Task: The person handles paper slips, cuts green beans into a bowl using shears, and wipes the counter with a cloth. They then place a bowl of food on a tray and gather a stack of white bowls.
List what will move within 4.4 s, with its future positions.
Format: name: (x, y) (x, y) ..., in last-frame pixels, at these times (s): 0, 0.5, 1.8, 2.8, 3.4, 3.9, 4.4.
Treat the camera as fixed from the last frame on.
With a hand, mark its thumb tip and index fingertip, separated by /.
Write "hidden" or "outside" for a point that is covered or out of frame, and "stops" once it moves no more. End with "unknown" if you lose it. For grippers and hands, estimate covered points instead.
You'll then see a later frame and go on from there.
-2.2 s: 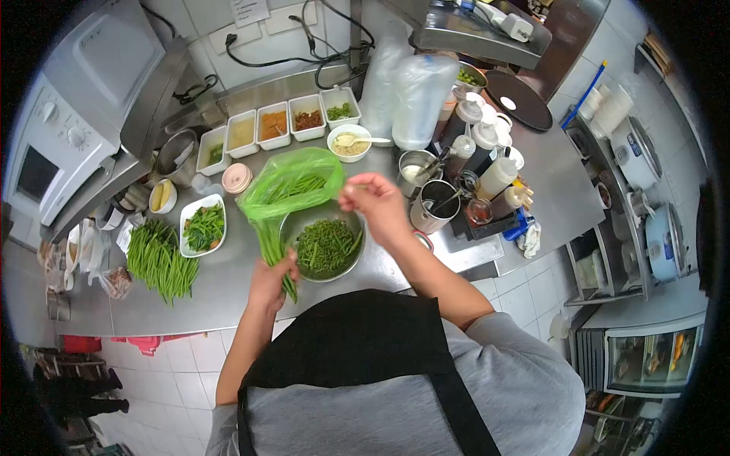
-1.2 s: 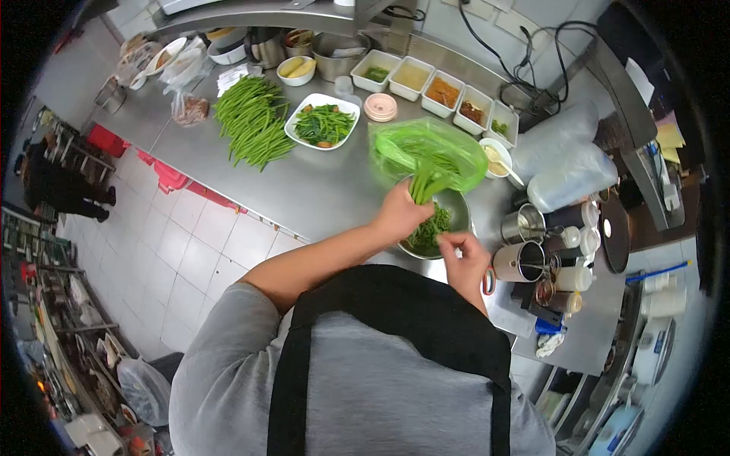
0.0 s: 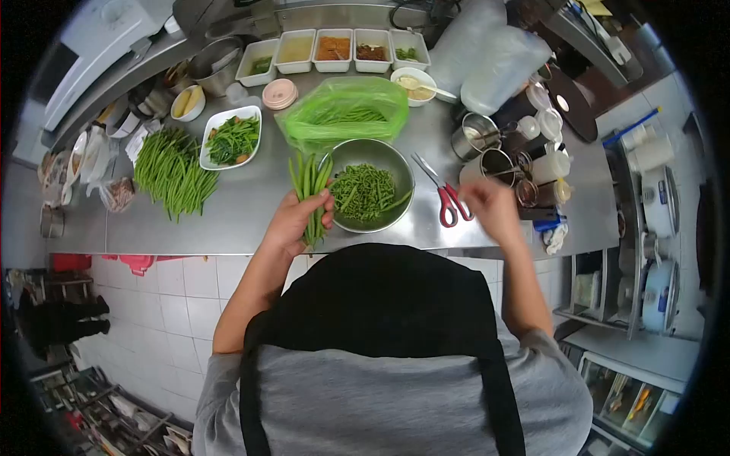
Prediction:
bunch of green beans: (310, 194) (322, 182) (335, 197) (335, 202) stops
red-handled kitchen shears: (443, 189) (459, 221) (400, 223) (406, 230) (402, 229) (397, 231) (393, 231)
left hand: (326, 188)/(330, 183) (344, 182)/(340, 178) (354, 197)/(351, 197) (353, 204)/(352, 206) (350, 203)/(351, 207) (356, 213)/(352, 208) (350, 213)/(347, 211)
right hand: (462, 195)/(463, 186) (464, 242)/(468, 236) (417, 246)/(425, 247) (434, 253)/(439, 252) (437, 256)/(439, 251) (436, 259)/(445, 247) (426, 260)/(437, 248)

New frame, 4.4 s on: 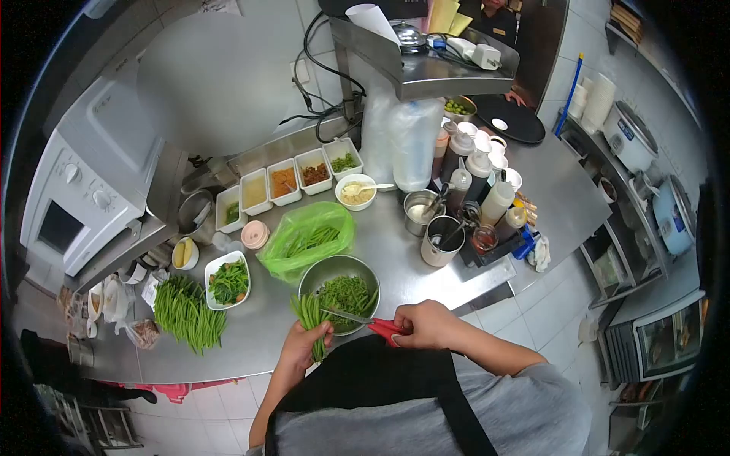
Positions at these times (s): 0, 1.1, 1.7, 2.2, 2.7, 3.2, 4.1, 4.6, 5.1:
bunch of green beans: (310, 320) (315, 315) (308, 318) (308, 314) (313, 312) (314, 308) (302, 335) (290, 334) (275, 320)
red-handled kitchen shears: (373, 324) (379, 317) (376, 316) (373, 317) (374, 318) (385, 309) (390, 274) (390, 274) (428, 281)
left hand: (327, 323)/(326, 321) (326, 322)/(318, 306) (317, 313)/(319, 310) (318, 310)/(314, 306) (325, 311)/(316, 303) (327, 315)/(321, 307) (318, 342)/(318, 335) (304, 341)/(303, 330) (279, 328)/(265, 314)
right hand: (395, 341)/(404, 327) (396, 337)/(400, 328) (395, 333)/(401, 323) (392, 337)/(398, 327) (387, 336)/(396, 331) (399, 326)/(405, 324) (400, 288)/(408, 279) (405, 288)/(406, 283) (442, 296)/(443, 284)

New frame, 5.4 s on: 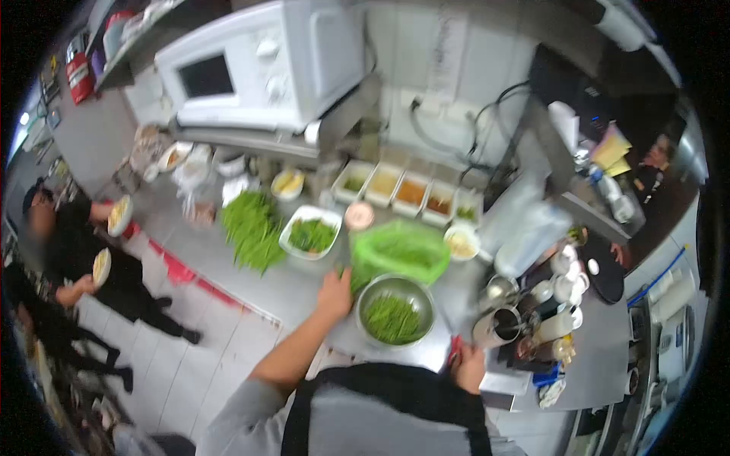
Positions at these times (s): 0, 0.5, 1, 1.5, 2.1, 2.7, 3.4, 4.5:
square white bowl of fried rice: (102, 267) (102, 267) (102, 267) (195, 226) (182, 250) (419, 428) (583, 427) (617, 321)
square white bowl of leafy greens: (310, 233) (310, 233) (310, 233) (310, 233) (310, 233) (309, 234) (287, 239) (627, 317)
left hand: (349, 294)/(347, 269) (224, 271)/(216, 273) (185, 285)/(191, 289) (163, 247)/(165, 251) (169, 233)/(184, 217) (314, 253)/(303, 246) (268, 256)/(270, 251) (605, 322)/(601, 312)
right hand: (462, 355)/(461, 342) (467, 322)/(465, 309) (245, 282)/(232, 274) (216, 238)/(215, 244) (232, 283)/(230, 284) outside/(419, 442) (564, 445)/(564, 438) (566, 391)/(575, 380)

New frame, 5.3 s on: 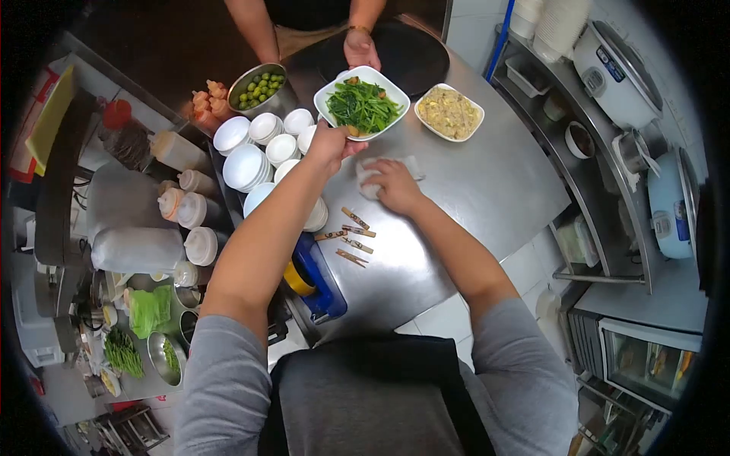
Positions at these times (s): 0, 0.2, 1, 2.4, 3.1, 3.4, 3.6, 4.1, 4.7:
square white bowl of leafy greens: (362, 104) (385, 130) (378, 74) stops
white wiping cloth: (382, 177) (461, 266) (426, 245) (352, 197) (395, 288) (540, 202) (475, 242) (361, 365) (365, 314)
bunch of wooden clothespins: (349, 237) (349, 237) (349, 237) (344, 258) (351, 246) (344, 245) stops
left hand: (354, 128)/(346, 119) (374, 149)/(364, 140) (368, 127)/(370, 128) (359, 274)/(367, 265) (358, 253)/(366, 241) (366, 313)/(372, 295) (339, 380)/(350, 367) (258, 446)/(248, 437) (245, 433)/(238, 419)
right hand: (383, 191)/(370, 185) (467, 270)/(456, 264) (433, 256)/(416, 247) (354, 206)/(338, 198) (411, 300)/(400, 287) (532, 205)/(538, 191) (461, 256)/(469, 238) (359, 358)/(371, 340) (270, 365)/(274, 355)

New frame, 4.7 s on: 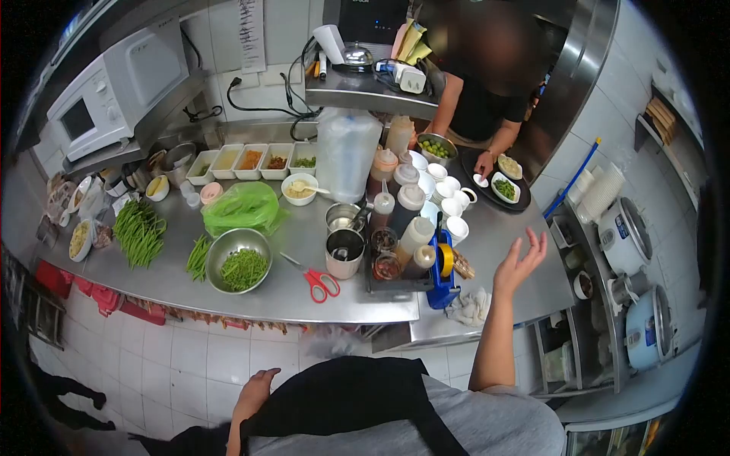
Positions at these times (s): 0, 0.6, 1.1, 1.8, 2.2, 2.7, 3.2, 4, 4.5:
printed paper order slip: hidden outside (201, 138) (231, 293) (231, 292) (232, 292) (231, 293) (234, 291) (216, 308)
steel bowl of cut green beans: (238, 261) (238, 261) (238, 261) (272, 239) stops
left hand: (274, 390)/(277, 371) (267, 328)/(263, 309) (196, 283)/(209, 277) (213, 304)/(207, 294) (224, 307)/(220, 296) (222, 309)/(224, 299) (219, 310)/(216, 300) (203, 311)/(199, 301) (210, 318)/(197, 300)
right hand: (518, 242)/(530, 233) (408, 117)/(408, 105) outside (242, 297)/(233, 284) (244, 297)/(238, 285) (245, 301)/(238, 284) (246, 301)/(239, 284) (248, 302)/(240, 283) (234, 304)/(220, 297)

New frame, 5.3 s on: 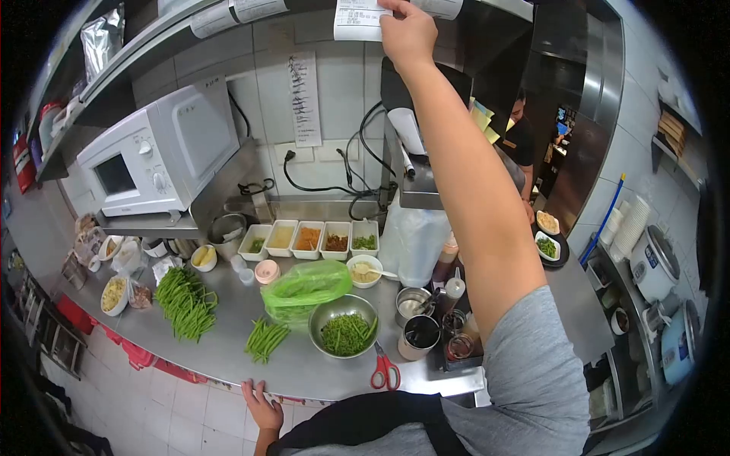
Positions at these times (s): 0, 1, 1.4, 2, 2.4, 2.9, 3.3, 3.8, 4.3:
bunch of green beans: (266, 340) (269, 330) (267, 340) (308, 371) (330, 379) (310, 349) (308, 340) (319, 341) (317, 349)
red-handled kitchen shears: (383, 364) (383, 364) (383, 364) (383, 364) (383, 364) (399, 368) (411, 380) (372, 368) (380, 368)
left hand: (273, 404)/(264, 385) (269, 343)/(255, 329) (257, 348)/(255, 339) (315, 369)/(318, 363) (337, 386)/(343, 375) (317, 348)/(323, 344) (318, 339)/(320, 341) (330, 345)/(328, 343) (326, 348)/(327, 351)
right hand: (392, 11)/(387, 2) (363, 373)/(362, 367) (353, 381)/(352, 376) (321, 330)/(307, 328) (364, 348)/(363, 351) (399, 386)/(409, 378) (415, 394)/(424, 390) (381, 388)/(383, 380) (387, 385)/(391, 380)

